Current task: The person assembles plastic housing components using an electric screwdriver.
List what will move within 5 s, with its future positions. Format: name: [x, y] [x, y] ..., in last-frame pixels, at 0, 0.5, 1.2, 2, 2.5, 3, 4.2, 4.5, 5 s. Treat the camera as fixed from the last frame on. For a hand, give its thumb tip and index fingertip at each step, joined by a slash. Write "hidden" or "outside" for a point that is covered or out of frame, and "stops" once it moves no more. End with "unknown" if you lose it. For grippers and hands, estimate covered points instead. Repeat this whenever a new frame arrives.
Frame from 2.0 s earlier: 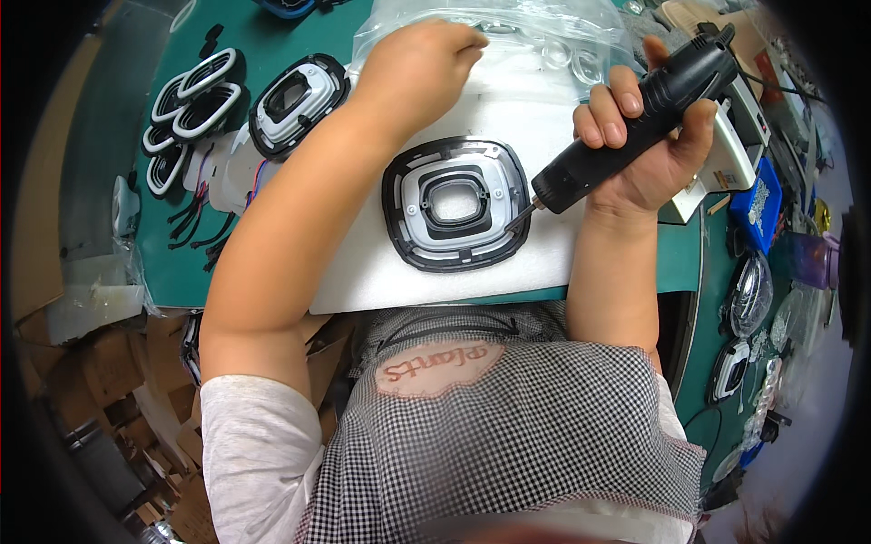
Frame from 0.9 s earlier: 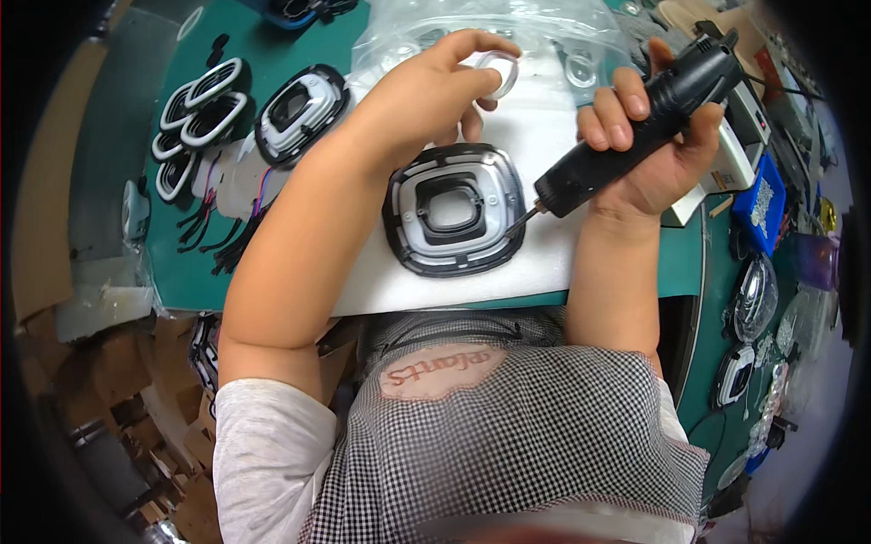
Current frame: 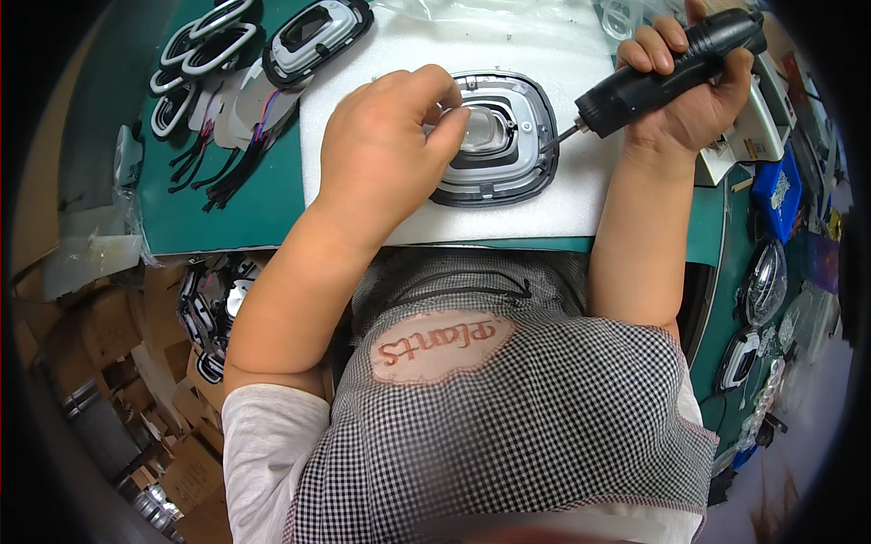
black electric screwdriver: [667, 75] [669, 81] [675, 76] [669, 72] [663, 73] [659, 76] [649, 82] [666, 85] [668, 76]
clear plastic lens: [479, 129] [493, 135] [499, 132] [487, 131] stops
black plastic retaining ring: hidden hidden hidden hidden [443, 50] [491, 131] [489, 128] [497, 131] [489, 130]
left hand: [460, 114]/[449, 109] [476, 141]/[464, 127] [487, 189]/[492, 138] outside [413, 70]/[409, 54] [470, 162]/[467, 147] [470, 148]/[467, 141] [470, 156]/[475, 127] [297, 111]/[248, 74]
right hand: [748, 62]/outside [753, 70]/[696, 3] [754, 89]/[687, 5] [743, 78]/outside [755, 84]/outside [741, 63]/outside [743, 67]/outside [755, 87]/[682, 3] [748, 82]/outside

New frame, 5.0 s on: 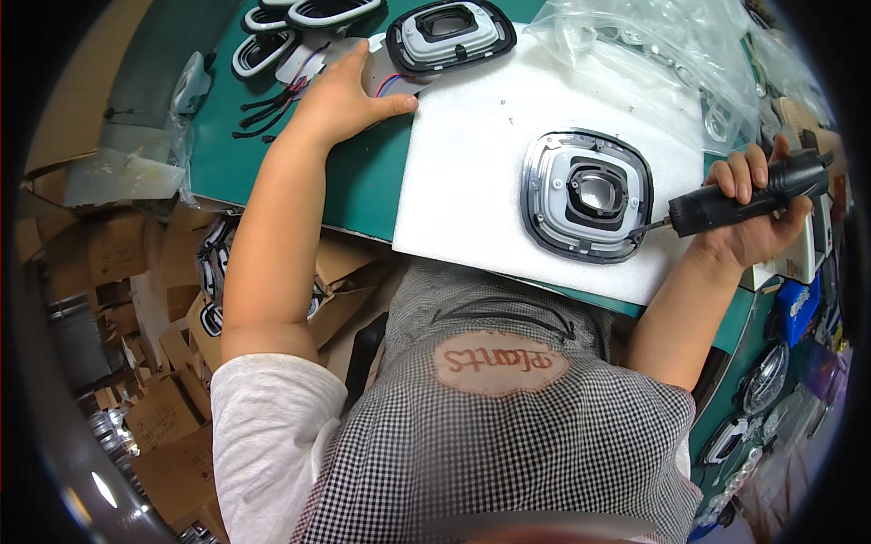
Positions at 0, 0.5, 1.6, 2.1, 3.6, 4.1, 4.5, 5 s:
black electric screwdriver: [749, 194] [800, 280] [819, 295] [822, 306] [783, 255] [769, 267] [759, 246] [757, 238]
silver plate with red and blue wires: [374, 71] [330, 9] [516, 105] hidden [540, 175] [589, 197] [597, 197] [599, 196]
left hand: [406, 103]/[362, 46] [332, 52]/outside [488, 184]/[472, 64] unknown

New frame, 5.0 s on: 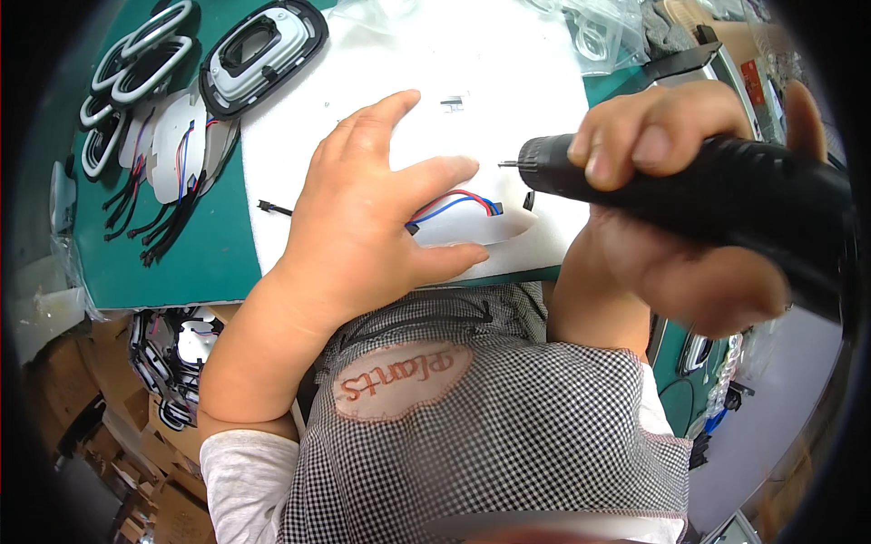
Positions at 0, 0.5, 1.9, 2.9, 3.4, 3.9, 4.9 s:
black electric screwdriver: [687, 188] [686, 171] [718, 197] [531, 193] [411, 171] [560, 102] [649, 202]
black and grey plastic housing: hidden hidden [465, 182] [455, 187] [457, 183] [451, 188] [456, 207]
silver plate with red and blue wires: [460, 170] [453, 169] [460, 174] [445, 175] [444, 171] [442, 175] [450, 195]
left hand: [446, 243]/[464, 161] [451, 240]/[464, 163] [437, 251]/[418, 93] [435, 233]/[405, 97] [440, 227]/[407, 94] [442, 249]/[410, 97] [448, 261]/[431, 105]

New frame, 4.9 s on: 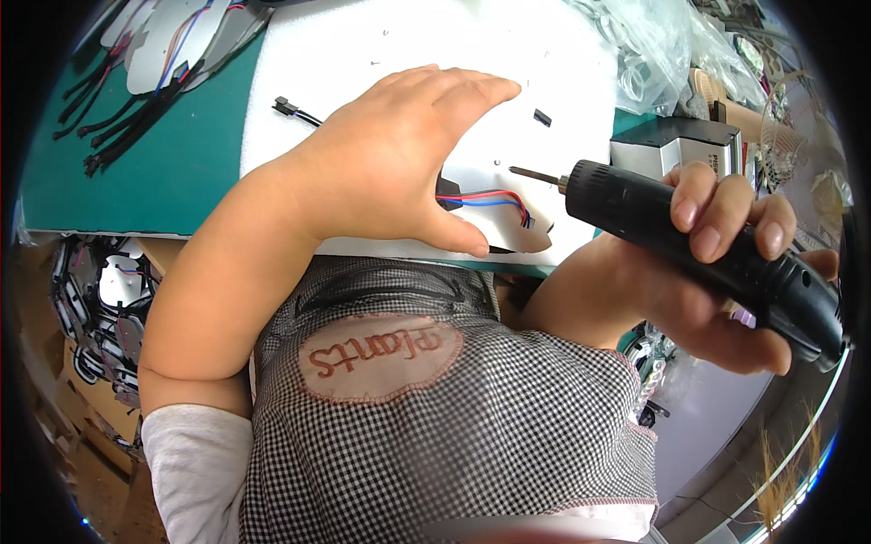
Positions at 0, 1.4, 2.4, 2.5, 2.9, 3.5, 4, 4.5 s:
black electric screwdriver: [701, 245] [690, 237] [728, 270] [730, 273] [723, 305] [703, 278] [689, 242] [689, 237]
black and grey plastic housing: [501, 188] [501, 188] [521, 186] [521, 186] [521, 186] [497, 180] stops
silver plate with red and blue wires: [497, 174] [498, 175] [531, 179] [531, 179] [531, 179] [502, 172] [496, 173] [498, 179]
left hand: [466, 239]/[515, 82] [479, 260]/[515, 82] [509, 200]/[529, 97] [515, 200]/[529, 118] [568, 251]/[557, 253] [457, 231]/[512, 76] [453, 239]/[499, 91] [457, 245]/[500, 92]
right hand: [756, 402]/[830, 288] [746, 415]/[829, 288] [783, 388]/[816, 305] [784, 386]/[816, 305] [776, 409]/[815, 319] [747, 418]/[802, 312] [728, 410]/[792, 273] [718, 409]/[769, 217]

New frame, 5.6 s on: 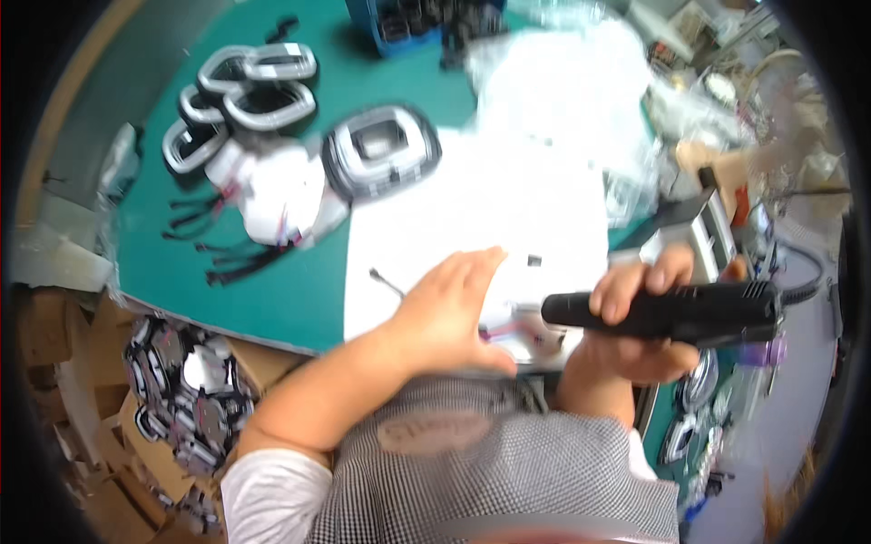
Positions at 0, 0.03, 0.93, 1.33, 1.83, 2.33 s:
black electric screwdriver: [660, 310] [663, 305] [674, 269] [651, 238] [639, 249] [614, 249]
black and grey plastic housing: [514, 310] [511, 307] [203, 291] [162, 414] hidden hidden
silver plate with red and blue wires: [514, 303] [511, 300] [196, 294] [161, 417] hidden hidden
left hand: [505, 364]/[498, 251] [504, 361]/[498, 249] [244, 351]/[158, 315] [155, 426]/[169, 418] [162, 395]/[170, 389] [214, 266]/[215, 254]
right hand: [689, 396]/[721, 250] [699, 387]/[730, 250] [739, 270]/[718, 224] [707, 226]/[684, 192] [696, 227]/[673, 205] [634, 231]/[635, 203]

